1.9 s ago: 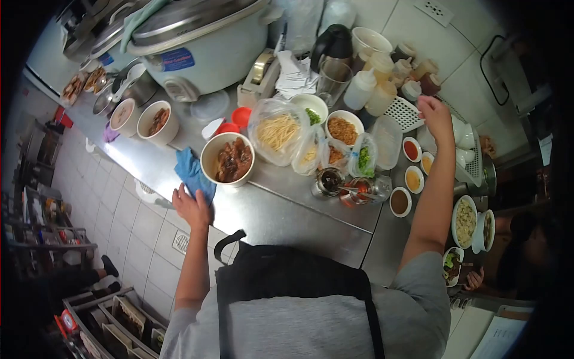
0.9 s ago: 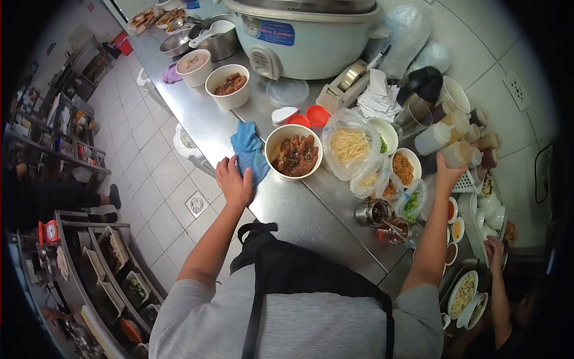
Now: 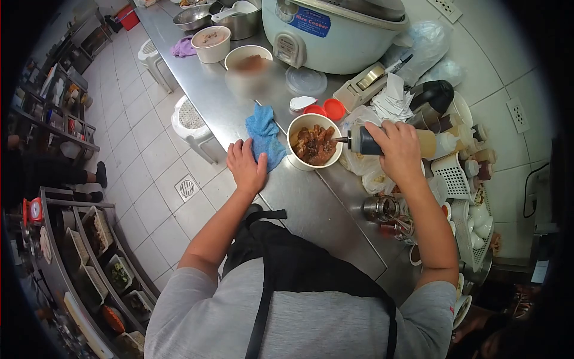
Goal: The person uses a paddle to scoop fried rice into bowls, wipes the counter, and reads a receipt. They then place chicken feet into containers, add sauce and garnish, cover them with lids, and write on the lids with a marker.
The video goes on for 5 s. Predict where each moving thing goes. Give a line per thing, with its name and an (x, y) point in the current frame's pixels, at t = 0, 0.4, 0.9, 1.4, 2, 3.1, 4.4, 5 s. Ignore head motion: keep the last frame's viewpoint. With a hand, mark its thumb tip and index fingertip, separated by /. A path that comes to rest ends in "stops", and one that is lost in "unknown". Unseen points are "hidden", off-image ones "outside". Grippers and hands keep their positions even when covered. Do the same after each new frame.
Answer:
sauce squeeze bottle: (395, 142) (358, 105) (304, 61) (289, 48) (463, 118) (448, 163) stops
clear round plastic lid: (306, 81) (306, 81) (306, 81) (306, 81) (306, 81) (306, 81) (310, 80) (263, 64)
left hand: (264, 156)/(249, 140) (264, 157)/(251, 140) (216, 129)/(222, 127) (202, 108)/(208, 106) (232, 112)/(229, 104) (239, 120)/(232, 101) (296, 84)/(300, 84) (233, 54)/(235, 40)
right hand: (387, 144)/(371, 123) (361, 121)/(365, 87) (306, 69)/(293, 42) (291, 57)/(283, 33) (454, 113)/(479, 111) (411, 265)/(414, 260) (315, 233)/(337, 230) (280, 61)/(294, 64)

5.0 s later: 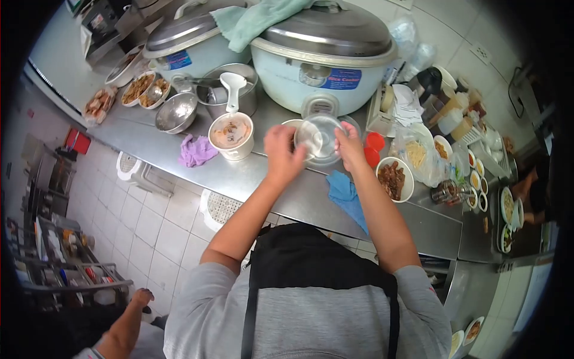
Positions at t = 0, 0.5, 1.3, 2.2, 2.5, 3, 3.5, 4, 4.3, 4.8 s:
paper bowl of chicken feet: (394, 180) (394, 180) (394, 180) (394, 180) (394, 180) (394, 180) (374, 164) (333, 178) (339, 182) (339, 182)
clear round plastic lid: (320, 139) (296, 139) (284, 136) (279, 132) stops
clear round plastic lid: (348, 128) (348, 128) (338, 132) (399, 177) (401, 180) (396, 178) (377, 161) (334, 176) (339, 180) (339, 180)
blue cleaning cloth: (345, 196) (345, 196) (345, 196) (345, 196) (345, 196) (345, 196) (345, 196) (404, 199) stops
left hand: (302, 146)/(294, 130) (288, 128)/(281, 117) (282, 130)/(272, 115) (385, 157)/(383, 146) (396, 172)/(396, 154) (397, 166)/(395, 154) (357, 140)/(355, 139) (311, 165)/(304, 163) (364, 130)/(358, 123) (380, 119)/(382, 129)
right hand: (335, 129)/(340, 124) (307, 128)/(306, 116) (331, 146)/(331, 143) (394, 199)/(393, 196) (412, 175)/(415, 170) (407, 176)/(408, 165) (358, 219)/(358, 206) (416, 195)/(413, 193) (394, 115)/(393, 120) (398, 121)/(398, 129)

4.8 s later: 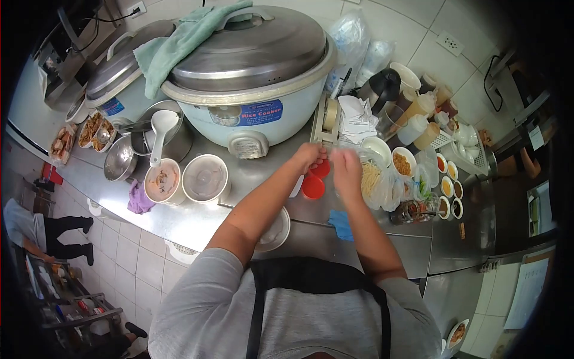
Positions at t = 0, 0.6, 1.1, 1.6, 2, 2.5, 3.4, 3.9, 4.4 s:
paper bowl of chicken feet: (273, 230) (273, 230) (273, 230) (273, 230) (277, 227) (285, 225) (304, 223) stops
paper bowl of chicken feet: (206, 180) (206, 180) (206, 180) (206, 180) (206, 180) (206, 180) (212, 197) (212, 208) (212, 208)
clear round plastic lid: (205, 178) (205, 178) (205, 178) (205, 178) (205, 178) (205, 178) (211, 193) (210, 205) (210, 205)
clear round plastic lid: (273, 228) (273, 228) (273, 228) (273, 228) (277, 225) (285, 224) (304, 222) stops
strip of clear tape: hidden (318, 210) (252, 220) (268, 229) (276, 226) (285, 224) hidden hidden hidden
strip of clear tape: hidden hidden hidden hidden hidden hidden hidden (327, 200) (210, 191)
left hand: (322, 142)/(326, 153) (306, 146)/(301, 147) (207, 188)/(205, 190) (250, 199)/(246, 199) (251, 210)/(248, 205) (267, 221)/(265, 210) (239, 207)/(224, 191) (326, 149)/(317, 148) (154, 186)/(157, 190)
right hand: (334, 152)/(335, 160) (326, 238)/(329, 240) (304, 243)/(309, 247) (287, 256)/(294, 255) (297, 246)/(307, 239) (309, 226)/(307, 215) (330, 134)/(330, 143) (339, 233)/(344, 237) (256, 193)/(259, 191)

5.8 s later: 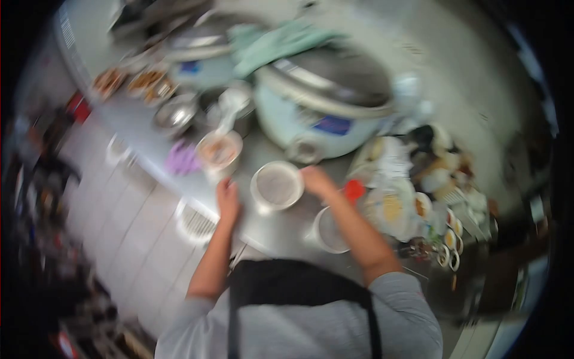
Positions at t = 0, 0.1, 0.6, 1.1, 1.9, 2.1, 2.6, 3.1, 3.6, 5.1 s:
white marker pen: (391, 129) (391, 129) (391, 129) (391, 129) (391, 122) (390, 118) (375, 180) (311, 204) (339, 159) (296, 186)
black marker cap: (399, 121) (399, 121) (399, 121) (399, 121) (397, 118) (390, 128) (351, 190) (288, 232) (241, 212) (245, 199)
left hand: (234, 184)/(229, 178) (245, 184)/(254, 188) (245, 185)/(250, 182) (263, 189)/(266, 187) (262, 201)/(255, 200) (266, 199)/(261, 198) (265, 197)/(250, 184) (295, 236)/(293, 232) (255, 212)/(251, 218) (262, 200)/(255, 201)
right hand: (295, 179)/(297, 181) (291, 175)/(290, 179) (283, 178)/(294, 174) (335, 177)/(328, 172) (381, 132)/(382, 129) (387, 118)/(394, 116) (390, 171)/(392, 167) (291, 218)/(296, 217) (325, 153)/(323, 163) (276, 194)/(283, 193)

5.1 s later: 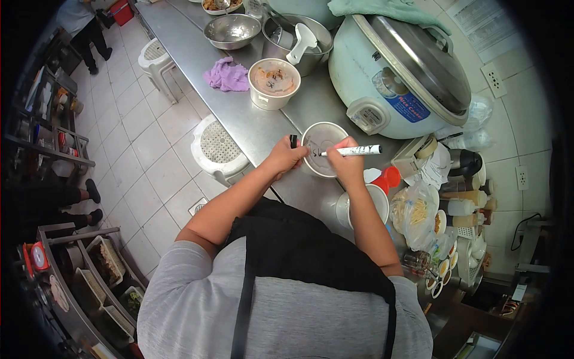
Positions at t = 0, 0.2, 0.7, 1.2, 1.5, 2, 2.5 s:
paper bowl of chicken feet: (324, 151) (325, 151) (327, 153) (324, 164) stops
clear round plastic lid: (325, 149) (326, 149) (328, 152) (326, 163) stops
white marker pen: (353, 151) (355, 151) (386, 162) (380, 171) (377, 174) (365, 174) (367, 174)
black marker cap: (293, 141) (294, 141) (314, 149) (312, 161) (300, 159) stops
left hand: (310, 149)/(300, 147) (310, 148)/(301, 147) (311, 155)/(305, 151) (311, 163)/(299, 156) stops
right hand: (328, 149)/(335, 151) (330, 149)/(336, 151) (351, 144)/(355, 144) (341, 153)/(347, 152) (345, 160)/(351, 161) (336, 164)/(342, 166) (342, 161)/(347, 165)

